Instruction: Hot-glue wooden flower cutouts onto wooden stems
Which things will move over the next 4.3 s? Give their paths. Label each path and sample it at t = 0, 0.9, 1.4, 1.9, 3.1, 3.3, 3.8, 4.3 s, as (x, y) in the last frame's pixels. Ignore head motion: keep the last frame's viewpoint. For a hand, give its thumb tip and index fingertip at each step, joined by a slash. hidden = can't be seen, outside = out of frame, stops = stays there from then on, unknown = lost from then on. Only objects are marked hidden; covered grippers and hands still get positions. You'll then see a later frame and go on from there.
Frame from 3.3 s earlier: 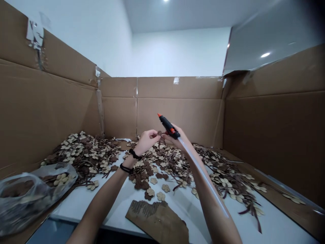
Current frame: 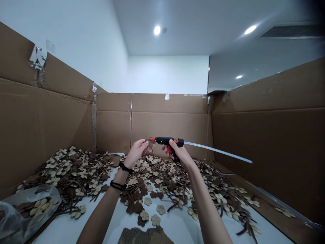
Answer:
black and orange hot glue gun: (168, 142) (168, 141) (171, 140) (171, 139) (175, 138) (173, 138) (167, 139) (167, 139)
wooden flower with brown stems: (149, 144) (150, 142) (148, 142) (158, 148) (161, 146) (160, 146) (156, 148) (155, 148)
brown wooden flower cutout: hidden hidden hidden hidden (156, 184) (153, 163) (155, 146) (155, 146)
left hand: (151, 141)/(153, 144) (150, 139)/(153, 141) (147, 140)/(149, 142) (156, 148)/(156, 152) (154, 184)/(152, 182) (153, 161)/(149, 162) (156, 147)/(152, 151) (155, 146)/(150, 151)
right hand: (169, 139)/(164, 150) (171, 137)/(169, 150) (166, 138)/(170, 148) (161, 147)/(164, 146) (166, 144)/(170, 142) (164, 144)/(169, 143) (159, 146)/(163, 146) (159, 145)/(163, 145)

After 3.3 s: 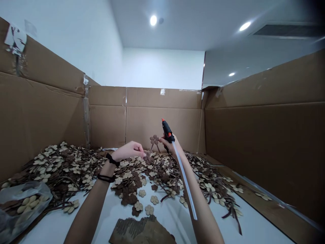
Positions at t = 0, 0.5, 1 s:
brown wooden flower cutout: (147, 157) (150, 140) (150, 140)
left hand: (147, 155)/(143, 156) (151, 141)/(146, 146) (150, 140)/(145, 145)

